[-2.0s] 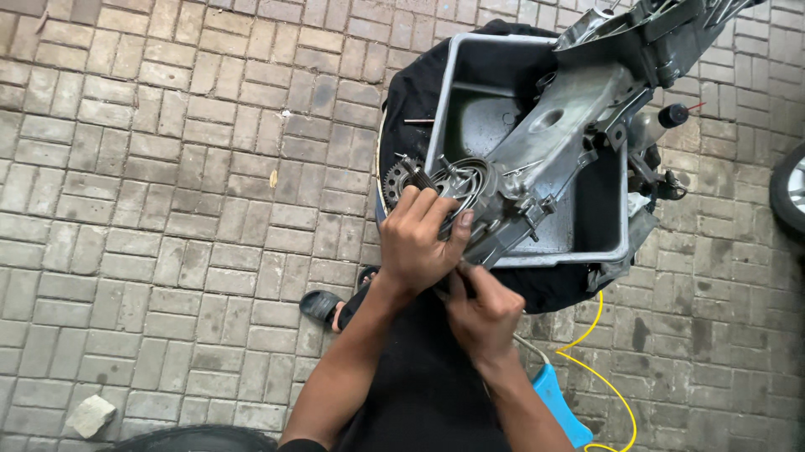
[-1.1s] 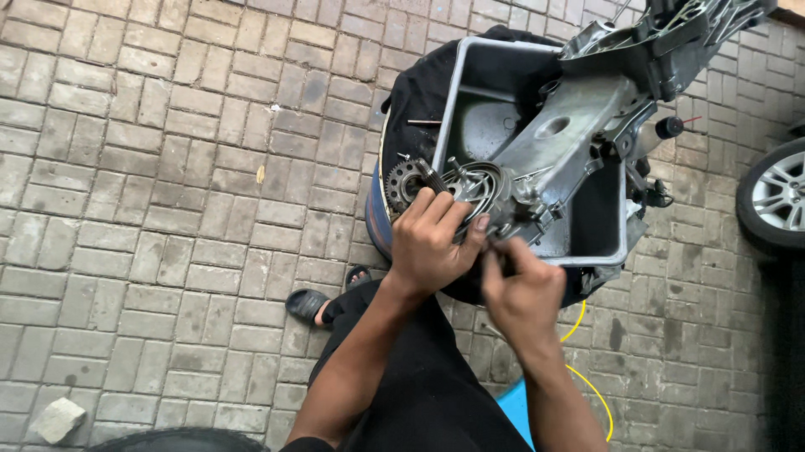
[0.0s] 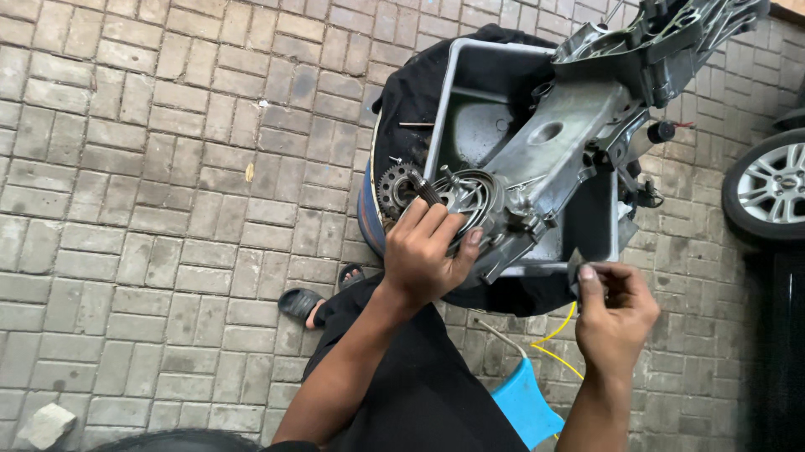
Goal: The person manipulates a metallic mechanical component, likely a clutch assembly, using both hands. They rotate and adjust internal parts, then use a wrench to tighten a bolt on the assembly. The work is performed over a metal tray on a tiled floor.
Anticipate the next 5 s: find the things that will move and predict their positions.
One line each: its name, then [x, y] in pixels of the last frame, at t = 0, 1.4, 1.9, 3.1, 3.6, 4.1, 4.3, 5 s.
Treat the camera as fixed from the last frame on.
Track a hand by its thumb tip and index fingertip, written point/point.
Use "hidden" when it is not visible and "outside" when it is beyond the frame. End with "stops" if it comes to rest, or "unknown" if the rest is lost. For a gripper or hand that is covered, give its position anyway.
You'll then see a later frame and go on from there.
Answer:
small dark piece of sandpaper: [577, 270] [490, 249] [501, 245] [502, 252] [485, 261] [484, 271] [499, 263] [545, 297]
right hand: [588, 269]/[592, 269] [492, 269]/[475, 259] [512, 268]/[490, 250] [502, 286]/[489, 252] [475, 300]/[468, 277] [478, 300]/[474, 271] [487, 293]/[483, 263] [534, 302]/[531, 272]

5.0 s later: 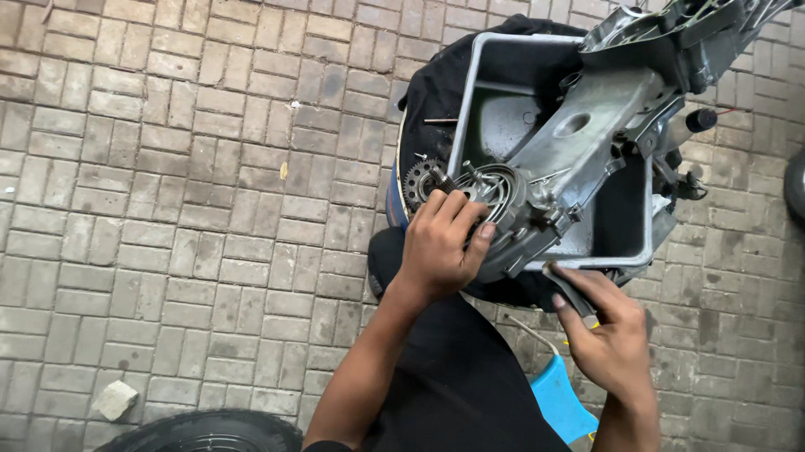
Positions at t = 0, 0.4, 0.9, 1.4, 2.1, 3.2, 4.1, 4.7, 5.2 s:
small dark piece of sandpaper: [570, 291] [535, 274] [519, 288] [494, 276] [490, 267] [515, 260] [513, 250] [519, 247] [522, 243]
left hand: [489, 226]/[484, 216] [496, 226]/[487, 214] [489, 251]/[494, 200] [502, 239]/[532, 217] [499, 232]/[526, 215] stops
right hand: [558, 296]/[555, 266] [538, 282]/[538, 257] [511, 278]/[520, 279] [496, 256]/[499, 258] [492, 254]/[484, 256] [514, 253]/[515, 251] [514, 244]/[511, 243] [519, 246]/[518, 245] [522, 242]/[521, 240]

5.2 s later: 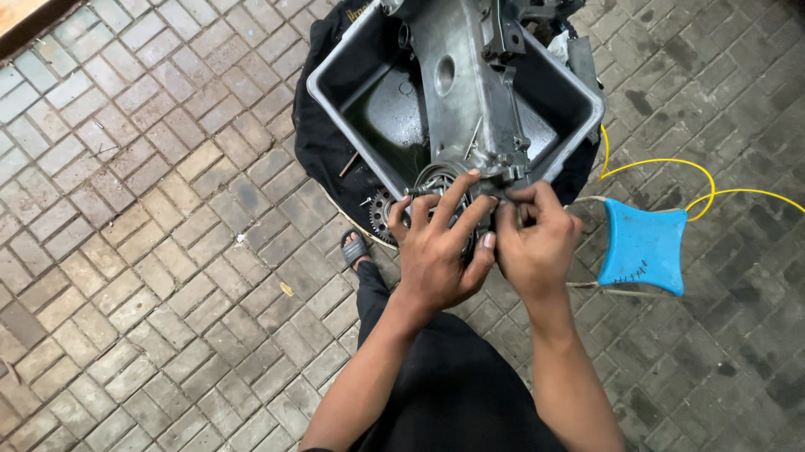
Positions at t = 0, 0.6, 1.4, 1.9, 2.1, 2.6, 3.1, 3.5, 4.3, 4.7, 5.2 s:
small dark piece of sandpaper: [511, 206] [511, 212] [521, 210] [515, 198] [511, 211] [507, 198] [501, 238] [515, 259] [501, 232] stops
right hand: [510, 205]/[508, 206] [507, 213]/[505, 211] [517, 209]/[512, 202] [506, 189]/[509, 192] [502, 205]/[502, 204] [505, 196]/[504, 191] [492, 234]/[497, 218] [505, 251]/[499, 247] [495, 224]/[494, 216] stops

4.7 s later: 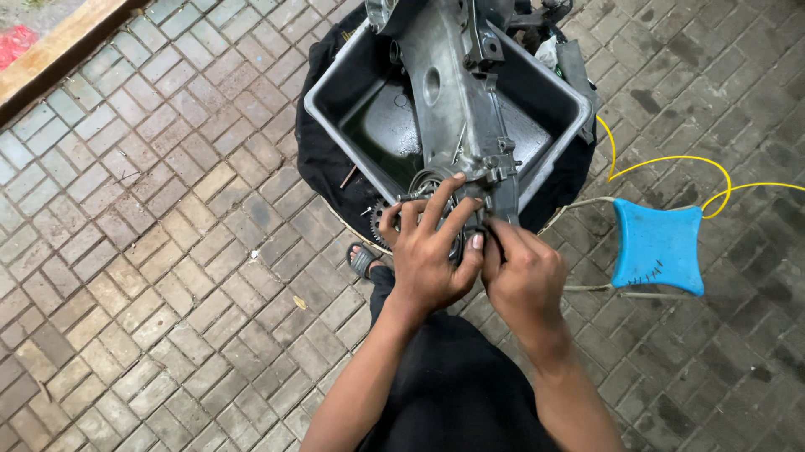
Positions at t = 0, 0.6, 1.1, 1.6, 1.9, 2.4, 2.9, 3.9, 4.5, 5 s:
small dark piece of sandpaper: [492, 236] [492, 232] [497, 272] [510, 261] [497, 259] [499, 254] [494, 270] [503, 241] [512, 259] [501, 255]
right hand: [485, 232]/[484, 222] [486, 226]/[484, 219] [491, 267]/[483, 263] [505, 251]/[507, 259] [497, 247]/[489, 261] [501, 246]/[495, 254] [492, 260]/[490, 265] [493, 238]/[496, 246] [507, 255]/[515, 252] [489, 252]/[505, 250]

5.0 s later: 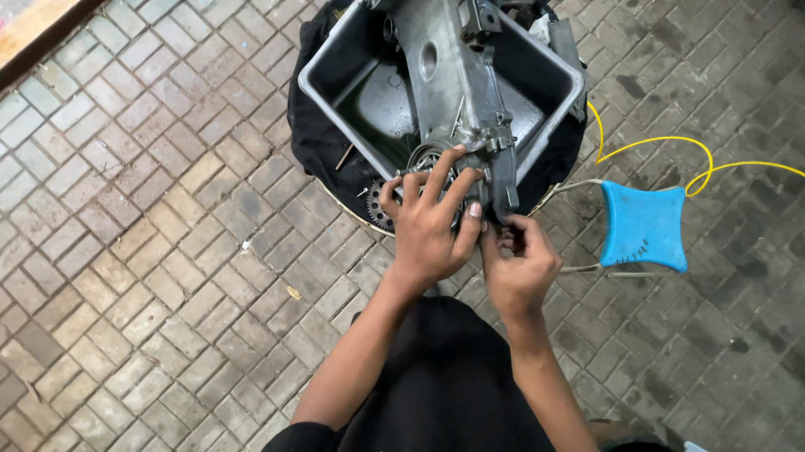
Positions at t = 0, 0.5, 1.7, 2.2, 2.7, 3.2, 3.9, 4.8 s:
small dark piece of sandpaper: [499, 225] [502, 236] [502, 220] [512, 229] [503, 226] [501, 236] [505, 211] [505, 210]
right hand: [487, 222]/[504, 220] [489, 227]/[494, 226] [492, 212]/[500, 211] [505, 231]/[513, 230] [492, 222]/[498, 224] [492, 220]/[498, 223] [491, 200]/[498, 201] [493, 203]/[501, 204]

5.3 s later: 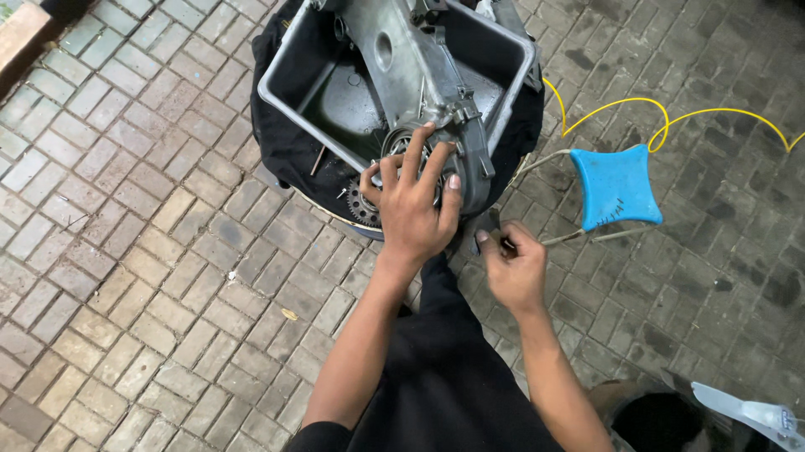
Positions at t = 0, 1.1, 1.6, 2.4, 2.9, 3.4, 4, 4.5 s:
small dark piece of sandpaper: [487, 230] [478, 205] [474, 216] [497, 227] [481, 231] [471, 219] [472, 210] [471, 219]
right hand: [485, 230]/[493, 246] [470, 197]/[468, 197] [462, 209]/[464, 201] [477, 228]/[493, 214] [467, 221]/[471, 224] [465, 208]/[466, 218] [463, 199]/[465, 208] [463, 206]/[462, 214]

